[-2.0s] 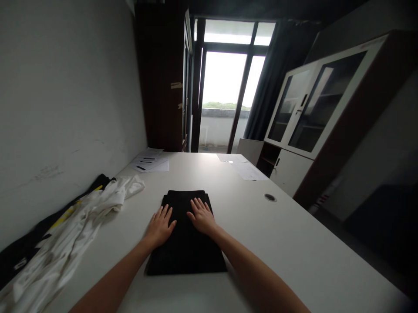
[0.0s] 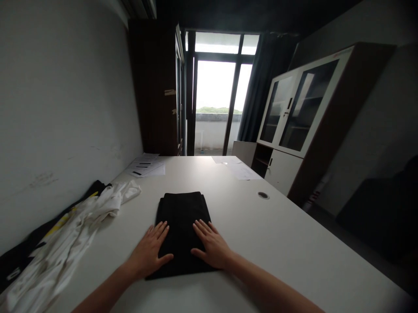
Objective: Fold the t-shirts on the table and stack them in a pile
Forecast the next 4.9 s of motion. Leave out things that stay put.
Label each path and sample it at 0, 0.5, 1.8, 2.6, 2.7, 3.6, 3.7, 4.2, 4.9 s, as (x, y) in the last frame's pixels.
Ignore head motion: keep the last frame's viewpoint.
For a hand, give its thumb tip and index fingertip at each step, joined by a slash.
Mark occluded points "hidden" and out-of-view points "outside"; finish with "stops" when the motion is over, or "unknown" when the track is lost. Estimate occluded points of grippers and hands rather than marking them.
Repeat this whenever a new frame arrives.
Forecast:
left hand: (172, 257)/(172, 228) (168, 243)/(165, 222) (179, 211)/(177, 201) (181, 213)/(178, 202) (183, 219)/(180, 206) (182, 282)/(191, 253) (190, 290)/(199, 260) (200, 306)/(210, 265) (195, 311)/(214, 277)
right hand: (192, 251)/(193, 225) (195, 237)/(196, 219) (186, 208)/(187, 199) (189, 208)/(191, 199) (189, 210)/(192, 200) (190, 219)/(189, 207) (186, 222)/(182, 210) (177, 218)/(172, 210) (182, 242)/(172, 239)

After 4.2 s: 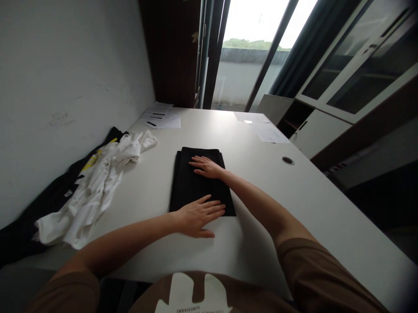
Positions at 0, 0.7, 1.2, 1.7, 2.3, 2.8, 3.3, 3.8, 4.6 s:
left hand: (216, 238)/(228, 213) (212, 240)/(231, 222) (215, 236)/(230, 218) (215, 247)/(230, 226) (214, 245)/(231, 226) (214, 243)/(229, 228) (213, 238)/(227, 227) (215, 238)/(229, 223) (205, 182)/(208, 175)
right hand: (196, 171)/(190, 163) (201, 192)/(192, 188) (199, 159)/(192, 155) (204, 201)/(196, 199) (197, 156)/(192, 152) (206, 198)/(198, 194) (202, 153)/(198, 148) (207, 179)/(201, 165) (215, 183)/(213, 167)

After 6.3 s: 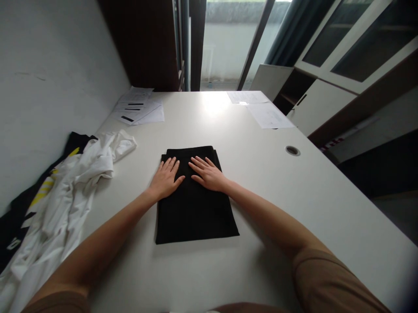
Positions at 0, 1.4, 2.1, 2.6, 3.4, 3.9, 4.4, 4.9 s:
left hand: (183, 176)/(180, 161) (192, 180)/(191, 164) (181, 167)/(177, 154) (189, 224)/(201, 206) (191, 236)/(198, 213) (170, 198)/(170, 182) (174, 182)/(174, 169) (171, 181)/(168, 167)
right hand: (194, 175)/(190, 161) (197, 166)/(195, 154) (205, 160)/(206, 150) (194, 171)/(195, 158) (213, 220)/(210, 196) (213, 231)/(202, 214) (211, 228)/(208, 226) (205, 173)/(208, 160)

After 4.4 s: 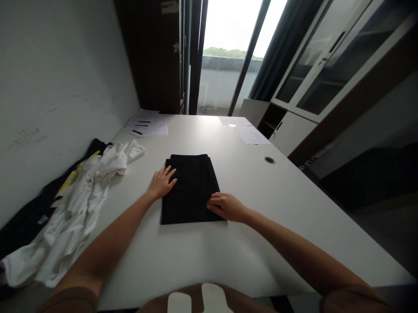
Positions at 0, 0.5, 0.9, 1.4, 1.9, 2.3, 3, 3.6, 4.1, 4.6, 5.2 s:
folded black t-shirt: (191, 188) (191, 188) (191, 188) (191, 188) (191, 188) (191, 188) (191, 188) (190, 188) (188, 187) (198, 182) (266, 164)
left hand: (176, 180)/(176, 170) (173, 179)/(171, 169) (173, 178)/(169, 169) (173, 178)/(169, 169) (177, 177)/(176, 168) (194, 171)/(191, 163) (155, 180)/(152, 172) (157, 188)/(156, 179) (163, 187)/(166, 178) (189, 216)/(200, 209) (187, 210)/(195, 204)
right hand: (207, 207)/(204, 208) (201, 173)/(204, 164) (202, 163)/(207, 156) (203, 166)/(206, 157) (207, 167)/(207, 161) (206, 170)/(206, 163) (205, 173)/(207, 165) (208, 196)/(205, 183) (208, 190)/(202, 179) (222, 176)/(214, 169) (288, 165)/(280, 160)

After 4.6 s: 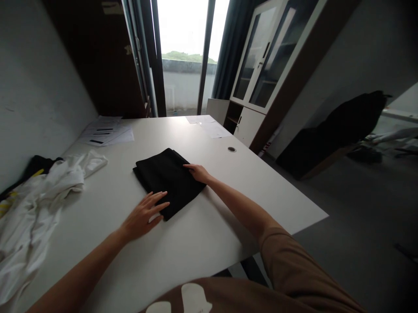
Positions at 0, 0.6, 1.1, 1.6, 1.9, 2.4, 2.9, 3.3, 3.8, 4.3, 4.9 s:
folded black t-shirt: (170, 180) (228, 152) (236, 154) stops
white t-shirt: (39, 213) (39, 213) (39, 213) (39, 213) (21, 222) (113, 198) (153, 210) (161, 211) (162, 212) (161, 213) (151, 211)
left hand: (160, 214)/(170, 204) (159, 209)/(166, 201) (158, 209)/(166, 200) (112, 191)/(112, 181) (71, 192)/(65, 181) (155, 191)/(160, 183) unknown
right hand: (191, 170)/(183, 165) (244, 150)/(238, 147) (219, 161)/(222, 155) unknown

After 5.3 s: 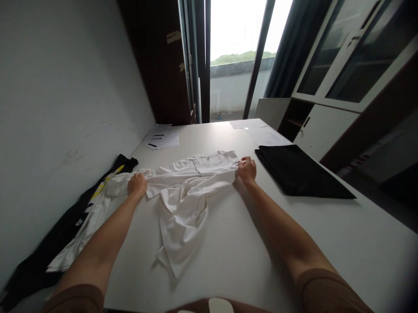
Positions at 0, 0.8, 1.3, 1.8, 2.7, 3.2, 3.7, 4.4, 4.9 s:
white t-shirt: (188, 196) (187, 199) (198, 203) (202, 214) (202, 237) (205, 228) (211, 219) (204, 213) (198, 214)
left hand: (143, 179)/(144, 177) (178, 192)/(180, 190) (191, 198)/(182, 203) (164, 183)/(160, 179) (173, 209)/(175, 195) (192, 181)/(191, 174) (177, 171)/(171, 167) (171, 169)/(166, 165) (138, 180)/(135, 174)
right hand: (240, 162)/(241, 161) (195, 199)/(193, 196) (240, 238)/(237, 241) (268, 241)/(262, 235) (248, 242)/(251, 251) (215, 179)/(215, 179) unknown

